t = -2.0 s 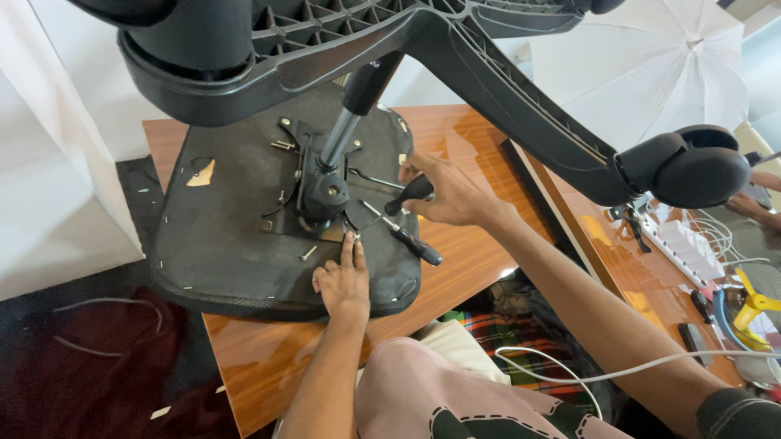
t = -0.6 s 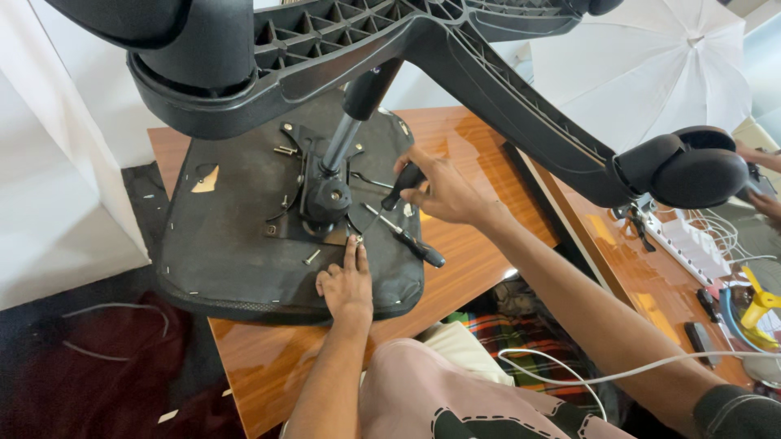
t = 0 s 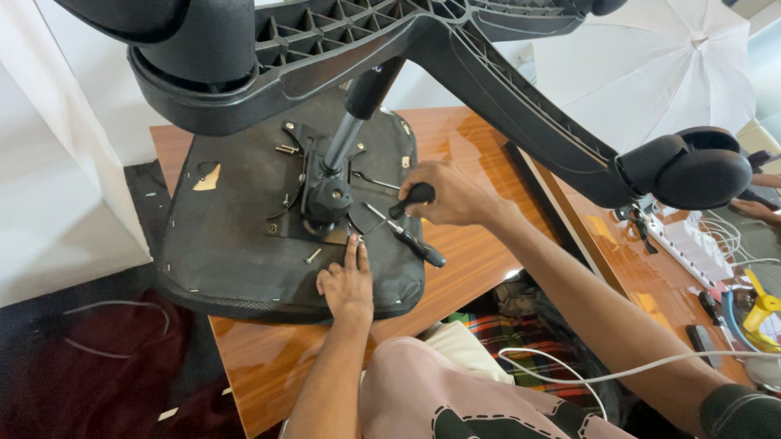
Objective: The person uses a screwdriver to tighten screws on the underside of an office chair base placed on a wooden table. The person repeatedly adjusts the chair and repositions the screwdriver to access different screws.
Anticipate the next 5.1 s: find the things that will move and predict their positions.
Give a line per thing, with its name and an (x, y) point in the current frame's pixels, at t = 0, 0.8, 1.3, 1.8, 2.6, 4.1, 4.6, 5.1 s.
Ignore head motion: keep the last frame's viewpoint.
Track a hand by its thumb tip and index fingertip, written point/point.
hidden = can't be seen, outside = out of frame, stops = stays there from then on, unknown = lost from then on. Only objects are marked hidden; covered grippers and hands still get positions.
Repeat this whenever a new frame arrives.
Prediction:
right hand: (411, 210)/(406, 197) (405, 200)/(415, 194) (406, 196)/(417, 190) (402, 197)/(410, 190) (407, 210)/(410, 189) (394, 202)/(407, 190) (397, 198)/(410, 185) (396, 205)/(403, 186)

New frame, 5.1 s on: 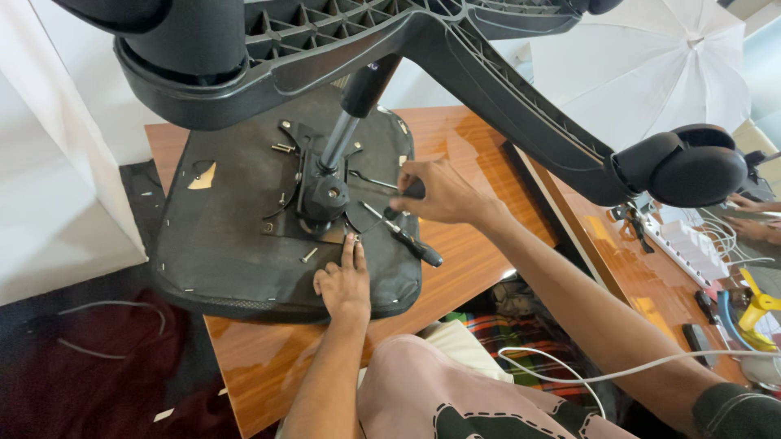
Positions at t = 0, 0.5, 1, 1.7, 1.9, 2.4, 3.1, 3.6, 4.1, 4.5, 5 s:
right hand: (393, 204)/(400, 185) (398, 208)/(401, 185) (393, 209)/(393, 182) (391, 199)/(405, 189) (403, 210)/(399, 194) (406, 210)/(396, 198) (398, 208)/(397, 182) (402, 209)/(403, 187) (414, 217)/(411, 195) (407, 212)/(415, 197) (398, 211)/(404, 198)

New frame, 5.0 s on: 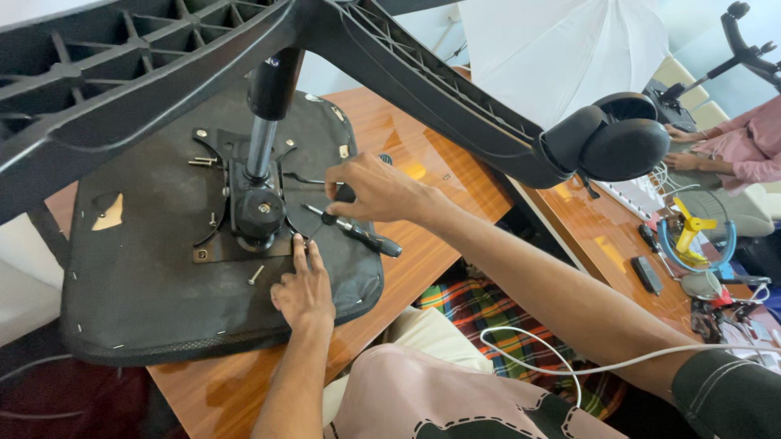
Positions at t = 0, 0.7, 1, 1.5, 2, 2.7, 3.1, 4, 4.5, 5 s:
right hand: (333, 212)/(338, 196) (329, 204)/(343, 192) (336, 208)/(341, 191) (343, 215)/(335, 191) (339, 213)/(329, 192) (319, 208)/(327, 188) (331, 211)/(324, 189) (334, 208)/(335, 191) (329, 217)/(321, 196) (332, 209)/(328, 191)

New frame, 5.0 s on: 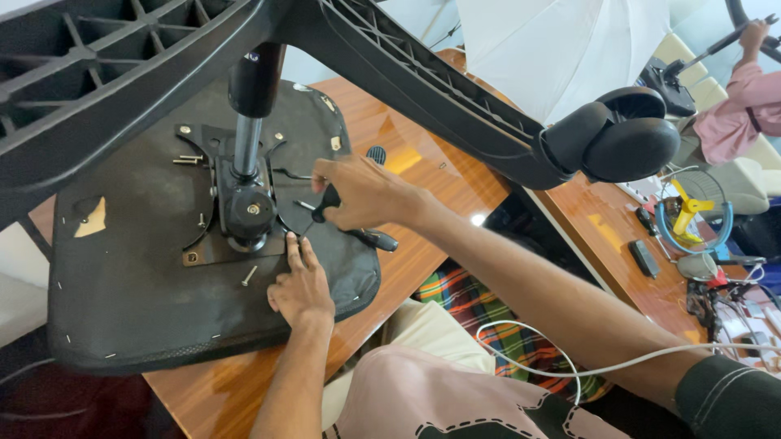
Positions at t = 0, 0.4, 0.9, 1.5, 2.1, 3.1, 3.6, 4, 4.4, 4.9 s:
right hand: (326, 207)/(323, 187) (318, 209)/(329, 196) (323, 216)/(320, 190) (338, 220)/(331, 191) (323, 211)/(335, 197) (323, 214)/(333, 200) (333, 215)/(327, 201) (324, 210)/(323, 200) (324, 202)/(324, 190) (338, 207)/(339, 194)

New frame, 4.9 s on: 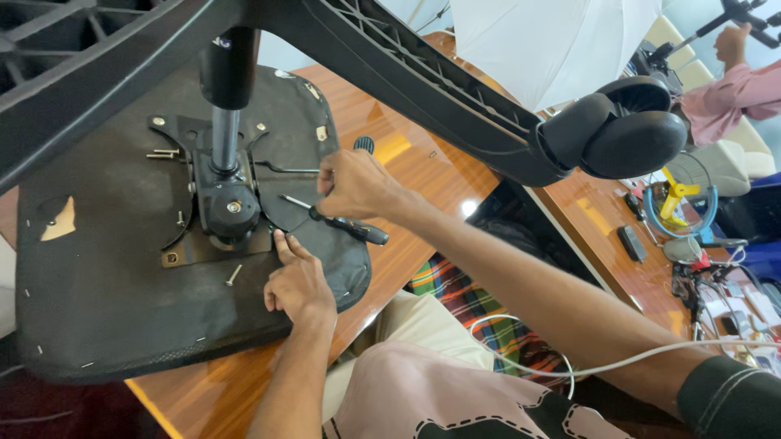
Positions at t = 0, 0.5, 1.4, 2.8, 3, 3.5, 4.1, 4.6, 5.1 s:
black-handled screwdriver: (317, 211) (308, 210) (316, 218) (310, 212) (298, 212) (315, 207) stops
right hand: (327, 201)/(328, 189) (303, 179)/(314, 182) (323, 208)/(330, 201) (323, 208)/(311, 192) (297, 203)/(297, 195) (329, 211)/(321, 194) (320, 210)/(316, 195) (324, 205)/(312, 185) (321, 208)/(322, 191)

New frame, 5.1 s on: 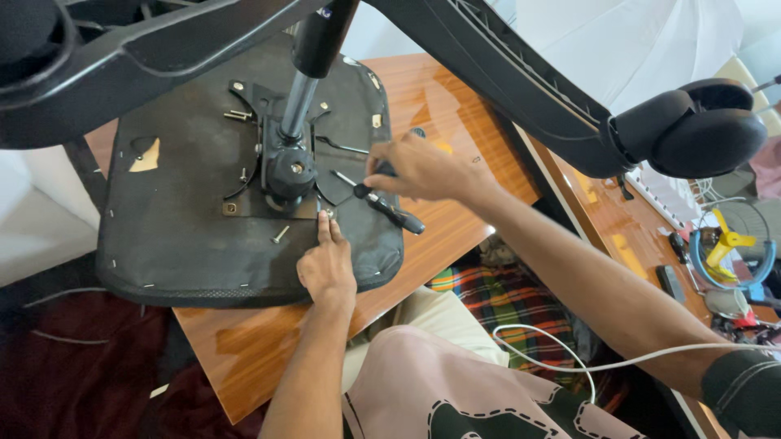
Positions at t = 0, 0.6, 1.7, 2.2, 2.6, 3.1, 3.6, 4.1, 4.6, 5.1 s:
black-handled screwdriver: (365, 188) (357, 180) (364, 186) (360, 187) (351, 192) (362, 184) (357, 181) (350, 181) (357, 177) (359, 185)
left hand: (331, 253)/(325, 219) (326, 259)/(323, 221) (329, 254)/(322, 219) (330, 255)/(315, 244) (329, 255)/(323, 218) stops
right hand: (371, 184)/(373, 170) (360, 178)/(364, 164) (368, 179)/(374, 169) (367, 188)/(367, 172) (354, 186)/(365, 176) (362, 170)/(373, 162) (360, 159)/(374, 153) (353, 164)/(362, 157) (367, 176)/(361, 156) (358, 170)/(376, 163)

